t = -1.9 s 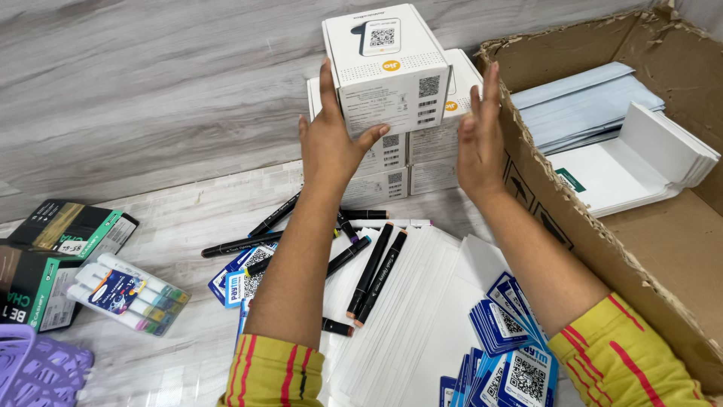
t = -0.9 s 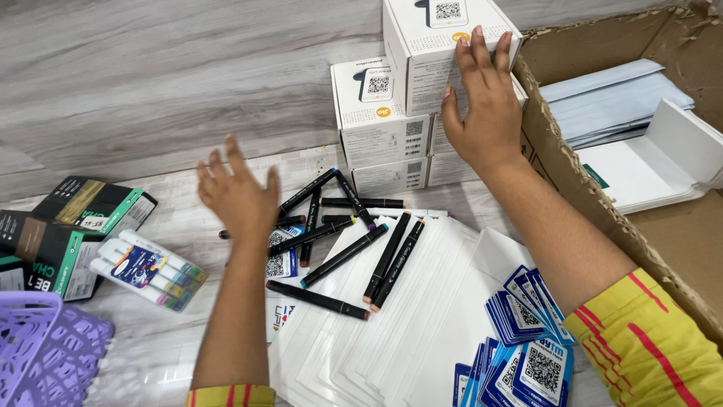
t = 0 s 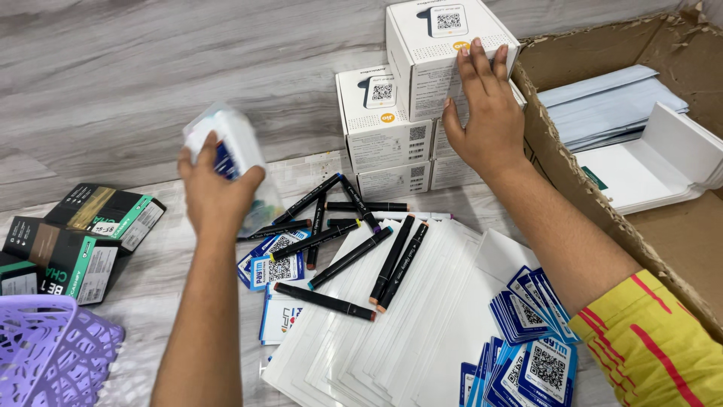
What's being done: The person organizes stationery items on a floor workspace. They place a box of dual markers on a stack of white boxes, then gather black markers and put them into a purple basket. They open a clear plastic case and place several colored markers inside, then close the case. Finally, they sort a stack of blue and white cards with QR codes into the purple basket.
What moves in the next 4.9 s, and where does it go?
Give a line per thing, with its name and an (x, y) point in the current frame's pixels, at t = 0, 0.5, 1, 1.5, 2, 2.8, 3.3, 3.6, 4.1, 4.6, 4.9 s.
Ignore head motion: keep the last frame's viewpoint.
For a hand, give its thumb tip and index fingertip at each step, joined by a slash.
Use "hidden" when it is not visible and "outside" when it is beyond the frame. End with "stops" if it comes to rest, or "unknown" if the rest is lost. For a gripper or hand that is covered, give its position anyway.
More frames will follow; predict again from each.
clear case of dual markers: (234, 167) (353, 38) (372, 83) (331, 23) (364, 28) (361, 64) stops
purple plastic basket: (51, 353) (51, 353) (51, 353) (51, 353) (51, 353) (51, 353) (51, 353) (51, 353) (51, 353) (73, 280) (81, 254)
pile of blue and white QR cards: (525, 344) (525, 344) (525, 344) (525, 344) (525, 344) (525, 344) (525, 344) (524, 359) (517, 348) (516, 324) (516, 324)
left hand: (259, 178)/(209, 137) (395, 73)/(315, 18) (399, 97)/(323, 49) (375, 39)/(266, 7) (384, 74)/(335, 39) (316, 198)/(298, 179) (321, 269)/(309, 248) outside/(458, 342) (307, 291)/(277, 248) unknown
right hand: (454, 103)/(466, 54) (448, 108)/(460, 57) (449, 102)/(462, 50) (451, 105)/(463, 53) (452, 106)/(467, 51) (446, 118)/(466, 54) (517, 383)/(444, 269) outside/(481, 304) (450, 352)/(440, 279) (315, 252)/(311, 205) (301, 231)/(308, 189)

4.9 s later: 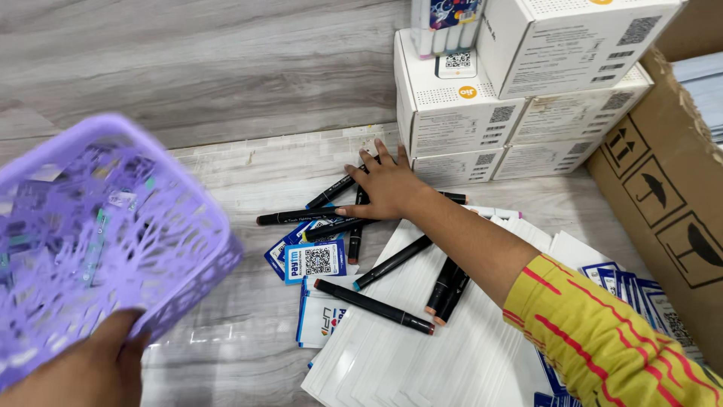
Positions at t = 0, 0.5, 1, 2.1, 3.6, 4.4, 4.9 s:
purple plastic basket: (102, 249) (283, 120) (299, 136) (299, 164) stops
bunch of black markers with teal, purple and peach ends: (443, 280) (443, 280) (443, 280) (443, 280) (455, 260) (447, 239) (449, 245)
black marker with blue ends: (337, 189) (331, 216) (356, 262) stops
black marker with yellow ends: (337, 227) (349, 253) (446, 342) stops
left hand: (140, 324)/(130, 312) (289, 196)/(298, 192) (312, 204)/(306, 170) (401, 262)/(398, 249) (429, 252)/(445, 210) (426, 246)/(417, 219) (452, 259)/(416, 253)
right hand: (343, 215)/(350, 166) (355, 232)/(355, 205) (392, 257)/(377, 227) (486, 253)/(481, 222) (502, 249)/(496, 237) (471, 274)/(480, 215) (465, 274)/(468, 229)

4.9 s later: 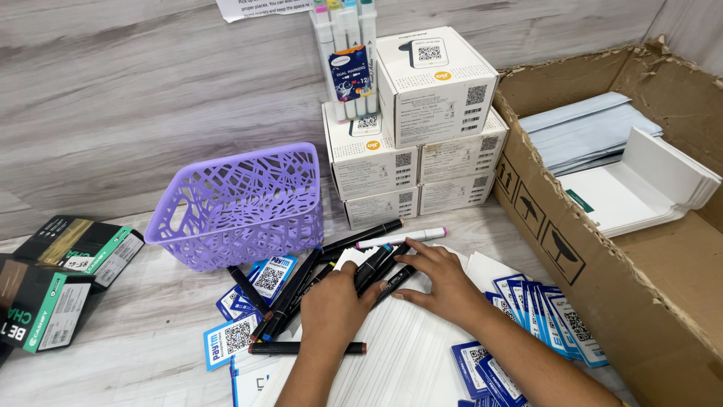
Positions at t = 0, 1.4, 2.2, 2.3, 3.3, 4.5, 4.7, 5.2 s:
bunch of black markers with teal, purple and peach ends: (378, 271) (419, 276) (449, 255) (442, 257) (436, 259) (417, 280) (405, 274) (279, 181)
left hand: (382, 283)/(353, 282) (434, 311)/(422, 275) (390, 267)/(377, 256) (399, 269)/(386, 254) (432, 305)/(408, 252) (419, 303)/(406, 252) (401, 296)/(396, 269) (257, 202)/(259, 176)
right hand: (397, 298)/(397, 258) (402, 288)/(397, 271) (454, 218)/(444, 213) (448, 221)/(437, 215) (410, 258)/(416, 239) (390, 292)/(387, 260) (395, 311)/(392, 251) (380, 302)/(383, 271)

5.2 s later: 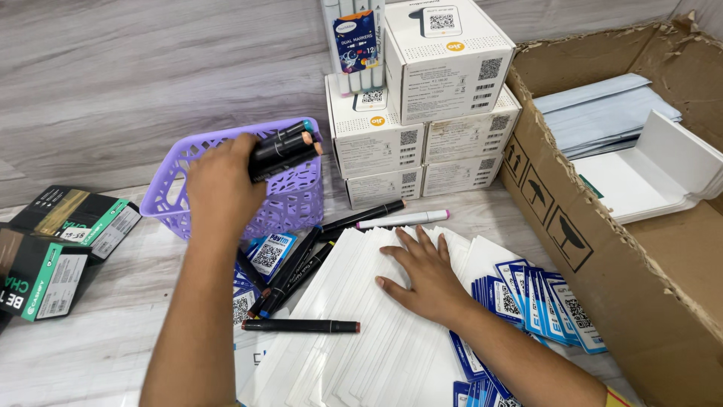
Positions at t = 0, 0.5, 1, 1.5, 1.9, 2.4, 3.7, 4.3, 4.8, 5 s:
bunch of black markers with teal, purple and peach ends: (277, 154) (277, 161) (267, 177) stops
black marker with peach ends: (364, 216) (364, 216) (364, 216) (383, 207) (412, 214) (411, 159) (421, 236) (426, 234) stops
white marker with pink ends: (403, 219) (403, 219) (403, 219) (403, 219) (431, 212) (431, 157) (437, 239) stops
black marker with dark green ends: hidden hidden hidden (295, 258) (295, 258) (295, 258) (381, 183) (437, 220) (428, 223) (427, 223)
black marker with blue ends: (290, 271) (290, 271) (290, 271) (290, 271) (290, 271) (290, 271) (290, 271) (290, 271) (316, 245) (316, 247)
left hand: (254, 176)/(256, 148) (250, 162)/(260, 147) (334, 189)/(336, 177) (357, 207)/(361, 208) (386, 210)/(391, 203) (405, 193)/(399, 179) (346, 218)/(346, 211) (415, 264)/(409, 232) (321, 261)/(314, 242) (313, 269)/(305, 250)
right hand: (379, 283)/(384, 251) (379, 284)/(384, 253) (379, 281)/(383, 250) (380, 282)/(384, 251) (381, 278)/(385, 247) (408, 241)/(417, 212) (427, 222)/(422, 212) (416, 226)/(425, 206) (419, 221)/(426, 208) (418, 221)/(426, 206)

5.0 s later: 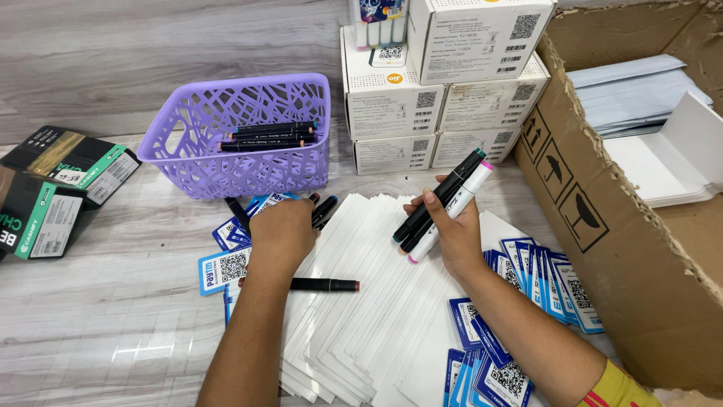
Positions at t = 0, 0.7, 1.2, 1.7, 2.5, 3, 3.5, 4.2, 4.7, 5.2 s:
black marker with peach ends: (435, 213) (435, 214) (438, 205) (431, 203) (434, 228) (419, 221) (420, 220) (421, 227) (439, 224) (437, 225)
white marker with pink ends: (451, 211) (451, 213) (454, 207) (455, 215) hidden hidden hidden hidden (473, 209) (452, 216)
black marker with dark green ends: (438, 196) (440, 197) (444, 176) (430, 185) (431, 216) (419, 208) (418, 204) (422, 209) (465, 196) (438, 204)
black marker with blue ends: (321, 210) (372, 172) (439, 200) (422, 201) (429, 216) (419, 210) (415, 208) (415, 208) (427, 200) (410, 210)
left hand: (314, 235)/(307, 215) (368, 209)/(354, 158) (439, 263)/(421, 183) (406, 248)/(404, 192) (401, 250)/(405, 222) (387, 225)/(399, 205) (409, 240)/(393, 186) (402, 245)/(398, 204) (425, 254)/(414, 228) (427, 264)/(413, 234)
right hand: (429, 193)/(437, 180) (431, 193)/(440, 178) (446, 193)/(429, 184) (442, 198)/(411, 186) (502, 192)/(483, 172) (442, 194)/(442, 193) (453, 188)/(450, 197) (459, 193)/(461, 187) (447, 197)/(441, 194) (397, 228)/(402, 218)

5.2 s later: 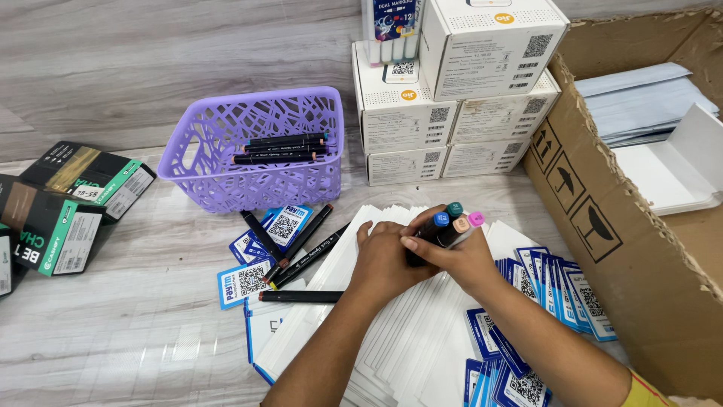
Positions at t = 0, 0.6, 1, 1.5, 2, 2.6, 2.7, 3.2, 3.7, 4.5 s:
black marker with peach ends: (448, 235) (451, 236) (440, 233) (438, 233) (450, 207) (429, 232) (425, 226) (436, 218) (412, 238) (410, 231)
white marker with pink ends: (465, 228) (470, 226) (451, 235) (450, 237) (471, 211) (455, 222) (451, 221) (469, 209) (426, 246) hidden
black marker with dark green ends: (450, 215) (448, 229) (437, 228) (435, 228) (473, 177) (462, 201) (462, 200) (463, 192) (415, 226) (410, 214)
black marker with blue ends: (430, 230) (442, 224) (430, 223) (428, 224) (446, 196) (437, 218) (439, 210) (441, 207) (416, 230) (414, 221)
black marker with yellow ends: (310, 257) (332, 241) (320, 229) (325, 220) (312, 242) stops
black marker with brown ends: (299, 242) (313, 228) (309, 226) (314, 221) (296, 243) stops
left hand: (439, 274)/(424, 244) (329, 254)/(310, 218) (311, 258)/(289, 220) (325, 245)/(300, 225) (442, 258)/(412, 174) (441, 257)/(433, 227) (441, 258)/(432, 236) (437, 252)/(431, 207) (392, 259)/(391, 232) (372, 241)/(372, 213)
right hand: (410, 239)/(414, 229) (447, 197)/(446, 202) (443, 205)/(441, 206) (443, 204)/(442, 206) (437, 204)/(442, 181) (420, 217)/(437, 171) (412, 224)/(419, 196) (442, 192)/(440, 185) (429, 214)/(435, 221) (425, 240)/(431, 190)

